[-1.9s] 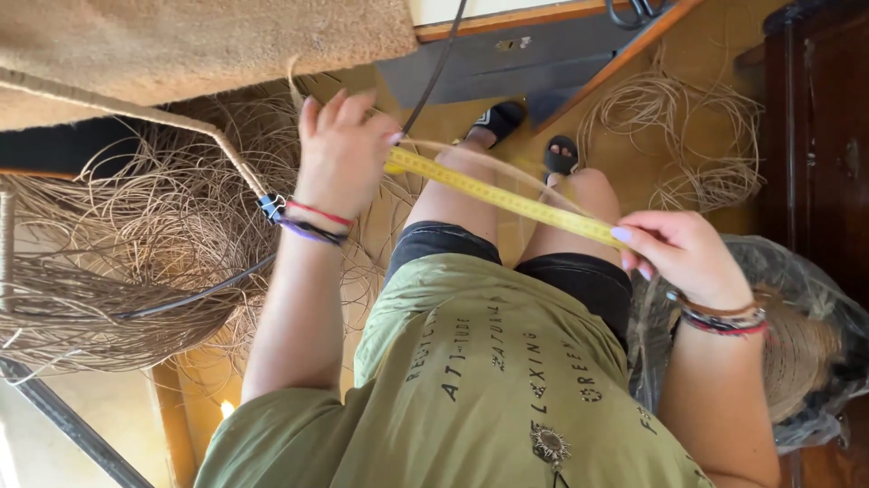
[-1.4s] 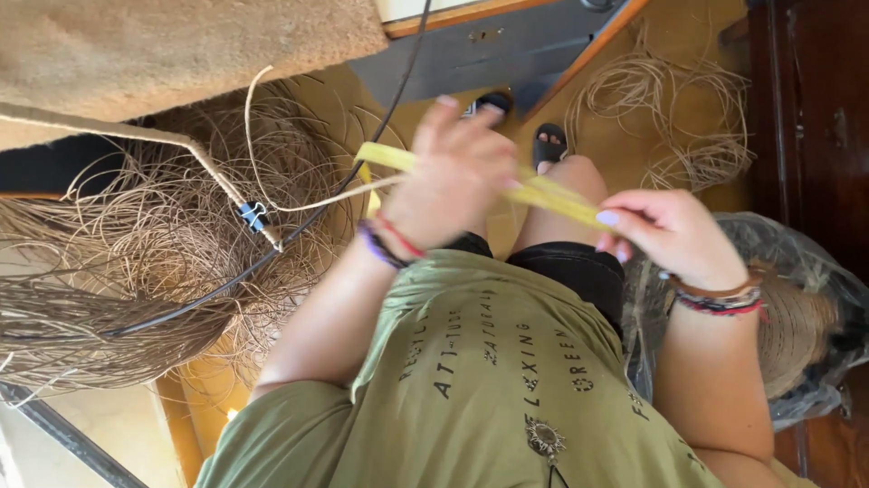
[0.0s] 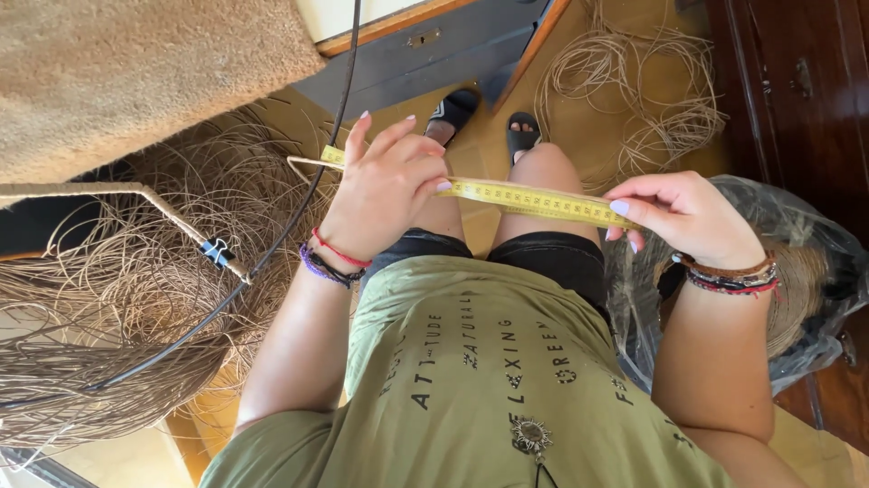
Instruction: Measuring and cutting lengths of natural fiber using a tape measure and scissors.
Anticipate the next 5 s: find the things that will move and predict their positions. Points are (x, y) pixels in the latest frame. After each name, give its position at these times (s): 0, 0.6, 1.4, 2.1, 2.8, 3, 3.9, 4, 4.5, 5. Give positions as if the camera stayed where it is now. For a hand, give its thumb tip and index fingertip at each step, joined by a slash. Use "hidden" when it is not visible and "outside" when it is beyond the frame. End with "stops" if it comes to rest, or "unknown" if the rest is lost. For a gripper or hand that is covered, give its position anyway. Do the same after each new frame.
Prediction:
yellow tape measure: (478, 191) (491, 200) (328, 149) stops
tan natural fiber cord: (455, 183) (377, 168) (530, 213) (470, 175) (334, 202) (405, 225) (506, 159) (409, 163) (537, 123) (507, 151)
left hand: (442, 180)/(439, 177) (496, 194)/(493, 179) (529, 197)/(529, 180) (393, 135)/(364, 108) (469, 215)/(453, 126) (531, 217)/(536, 176) (487, 157)/(490, 150) (508, 166)/(521, 126) (546, 140)/(574, 131) (418, 46)/(458, 102)
right hand: (624, 211)/(604, 208) (586, 216)/(570, 215) (537, 201)/(516, 209) (626, 233)/(611, 230) (581, 221)/(572, 216) (559, 222)/(553, 220) (589, 165)/(578, 169) (570, 164)/(559, 172) (565, 137)/(555, 107) (536, 189)/(522, 214)

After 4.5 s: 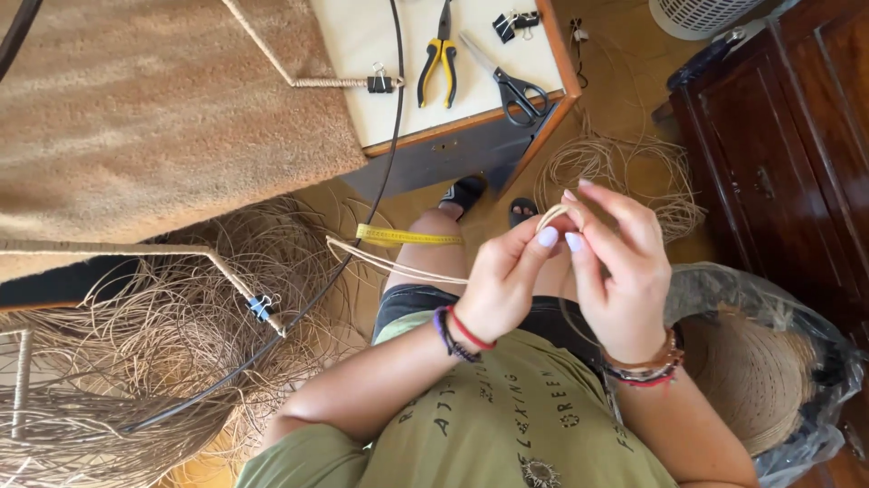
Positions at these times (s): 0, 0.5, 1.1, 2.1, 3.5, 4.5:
tan natural fiber cord: (549, 216) (523, 235) (482, 241) (444, 269) (479, 233) (485, 202)
left hand: (556, 229)/(578, 222) (459, 159)/(488, 201) (363, 167)/(295, 127) (554, 273)/(566, 218) (352, 137)/(361, 153) (399, 198)/(393, 194)
right hand: (572, 229)/(563, 206) (546, 264)/(533, 285) (614, 290)/(610, 298) (575, 280)/(582, 280) (591, 287)/(586, 305) (661, 281)/(666, 294)

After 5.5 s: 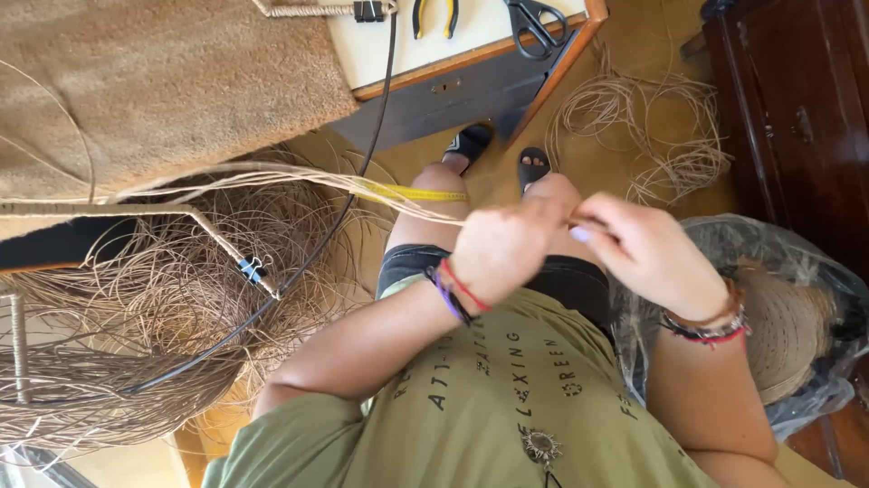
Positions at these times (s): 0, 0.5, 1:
tan natural fiber cord: (428, 214) (438, 259) (481, 191)
left hand: (557, 217)/(562, 193) (584, 203)/(586, 231) (299, 80)/(332, 99)
right hand: (585, 238)/(586, 224) (590, 197)/(561, 166) (620, 258)/(621, 278)

